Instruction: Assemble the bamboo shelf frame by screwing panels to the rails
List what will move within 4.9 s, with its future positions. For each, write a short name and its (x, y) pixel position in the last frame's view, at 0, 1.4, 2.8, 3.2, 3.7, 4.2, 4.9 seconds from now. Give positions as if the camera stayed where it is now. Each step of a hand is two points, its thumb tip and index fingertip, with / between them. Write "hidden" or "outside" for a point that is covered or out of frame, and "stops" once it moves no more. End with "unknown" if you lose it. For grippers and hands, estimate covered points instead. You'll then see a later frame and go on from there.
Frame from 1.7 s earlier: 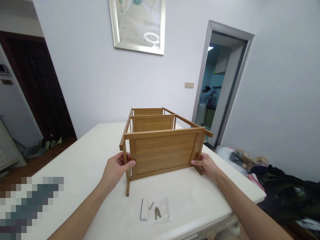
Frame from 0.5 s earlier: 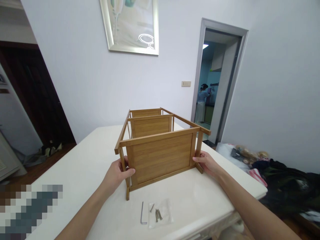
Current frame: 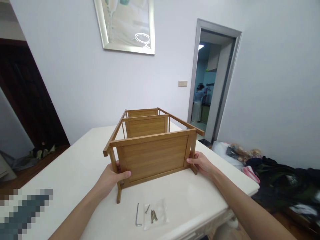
bamboo shelf panel: (155, 157) (142, 159) (144, 157) (139, 147) (144, 149) (148, 153) (146, 156)
bamboo shelf frame: (146, 127) (143, 127) (141, 125) (141, 127) (141, 123) (143, 122) (144, 125)
left hand: (132, 171)/(131, 163) (120, 168)/(119, 160) (113, 159)/(115, 162) (106, 157)/(113, 160) (101, 154)/(111, 142) (121, 161)/(120, 151) (124, 161)/(120, 152)
right hand: (187, 160)/(185, 156) (176, 171)/(174, 166) (159, 142)/(157, 135) (163, 134)/(163, 135) (165, 159)/(167, 167) (168, 164)/(164, 168) (170, 158)/(172, 145)

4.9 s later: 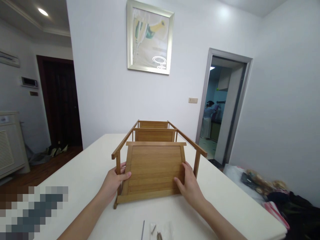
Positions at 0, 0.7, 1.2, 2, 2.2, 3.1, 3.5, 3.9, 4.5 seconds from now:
left hand: (134, 172)/(130, 162) (132, 172)/(130, 167) (131, 172)/(129, 168) (130, 172)/(128, 168) (130, 172)/(126, 168) (133, 174)/(132, 168) (132, 175)/(133, 169) (132, 176)/(133, 169) (131, 177)/(131, 167)
right hand: (178, 175)/(181, 162) (181, 162)/(187, 153) (193, 180)/(194, 171) unknown

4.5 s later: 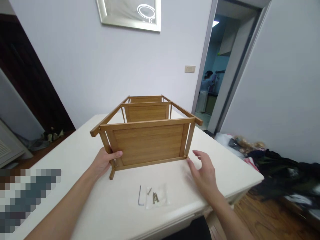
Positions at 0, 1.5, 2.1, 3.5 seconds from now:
metal screw: hidden (156, 194) (172, 170) (182, 126)
right hand: (188, 158)/(191, 152) (161, 191)/(158, 195) (174, 168)/(172, 167) (190, 121)/(183, 122)

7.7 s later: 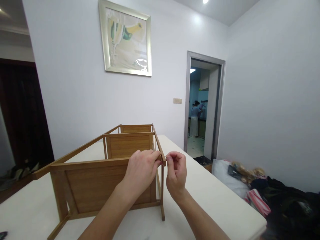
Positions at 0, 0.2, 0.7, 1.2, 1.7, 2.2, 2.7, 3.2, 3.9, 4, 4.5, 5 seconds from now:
right hand: (169, 156)/(169, 154) (168, 157)/(169, 155) (167, 157)/(170, 155) (166, 158)/(169, 156) (167, 157)/(171, 155) (167, 157)/(171, 156) (168, 158)/(172, 158) (167, 158)/(173, 158) (167, 158)/(169, 154) (167, 158)/(167, 154) (167, 158)/(164, 156) (166, 155)/(164, 165)

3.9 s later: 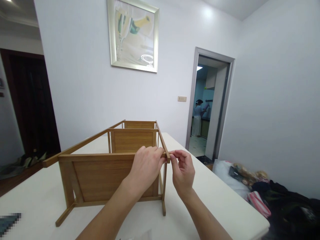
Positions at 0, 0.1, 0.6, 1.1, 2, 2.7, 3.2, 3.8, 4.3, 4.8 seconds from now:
left hand: (163, 156)/(162, 160) (163, 156)/(162, 160) (163, 157)/(162, 159) (163, 157)/(162, 160) (162, 157)/(161, 160) (162, 155)/(160, 159) (158, 153)/(159, 154) (158, 154)/(159, 154) (160, 154)/(160, 155) (161, 155)/(162, 156)
right hand: (172, 155)/(174, 152) (172, 156)/(172, 152) (172, 156)/(169, 153) (171, 153)/(169, 162) (172, 155)/(168, 154) (170, 152)/(168, 159) (166, 149)/(164, 155) (167, 154)/(164, 152) (169, 153)/(166, 155) (170, 150)/(169, 160)

